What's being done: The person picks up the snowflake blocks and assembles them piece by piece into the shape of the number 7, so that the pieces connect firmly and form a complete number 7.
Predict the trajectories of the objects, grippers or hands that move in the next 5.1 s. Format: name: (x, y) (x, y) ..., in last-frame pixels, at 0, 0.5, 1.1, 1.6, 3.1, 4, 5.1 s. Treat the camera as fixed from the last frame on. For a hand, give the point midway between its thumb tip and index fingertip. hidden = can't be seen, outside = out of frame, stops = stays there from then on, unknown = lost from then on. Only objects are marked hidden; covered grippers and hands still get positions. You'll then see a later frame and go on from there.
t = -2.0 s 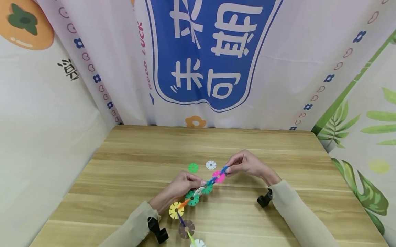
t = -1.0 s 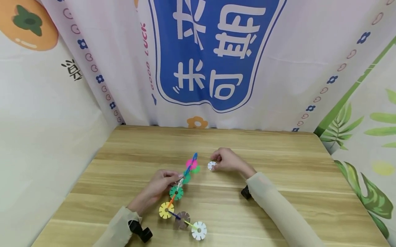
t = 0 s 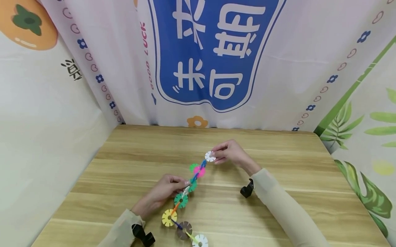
multicolored snowflake block chain: (187, 191) (188, 192) (188, 190) (189, 190) (166, 177) (172, 177) (198, 184)
white snowflake block: (210, 156) (211, 159) (213, 161) (213, 161) (182, 145) (186, 147) (217, 153)
light green snowflake block: (194, 168) (194, 168) (194, 168) (194, 168) (194, 167) (203, 170) (232, 147)
left hand: (185, 185) (187, 186) (189, 183) (189, 182) (164, 168) (168, 169) (196, 178)
right hand: (206, 153) (206, 156) (208, 158) (209, 158) (187, 168) (197, 172) (228, 147)

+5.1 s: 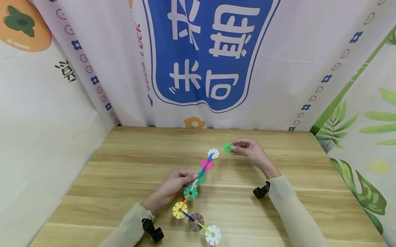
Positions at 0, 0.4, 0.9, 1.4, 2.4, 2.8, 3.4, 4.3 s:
multicolored snowflake block chain: (195, 185) (199, 188) (195, 187) (193, 187) (195, 185) (195, 184) (200, 186) (210, 166)
white snowflake block: (213, 154) (220, 158) (222, 159) (223, 161) (227, 159) (227, 161) (235, 176) (247, 171)
light green snowflake block: (228, 148) (227, 150) (228, 152) (229, 154) (232, 153) (232, 155) hidden hidden
left hand: (193, 178) (198, 183) (196, 180) (194, 179) (197, 177) (196, 176) (202, 180) (184, 156)
right hand: (225, 147) (224, 149) (224, 152) (225, 154) (227, 152) (227, 154) (207, 175) (217, 165)

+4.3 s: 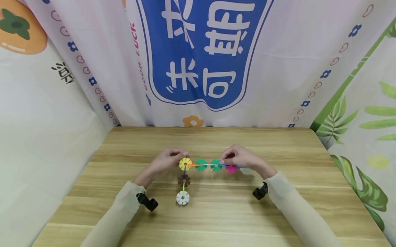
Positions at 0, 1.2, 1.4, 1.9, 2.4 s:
multicolored snowflake block chain: (209, 165) (218, 161) (219, 165) (221, 169) (221, 167)
white snowflake block: (246, 169) (234, 201) (229, 207) (224, 210) (224, 206)
light green snowflake block: hidden (239, 213) (232, 219) (225, 222) (225, 218)
left hand: (183, 155) (175, 151) (179, 149) (185, 148) (186, 147)
right hand: (216, 164) (219, 169) (218, 174) stops

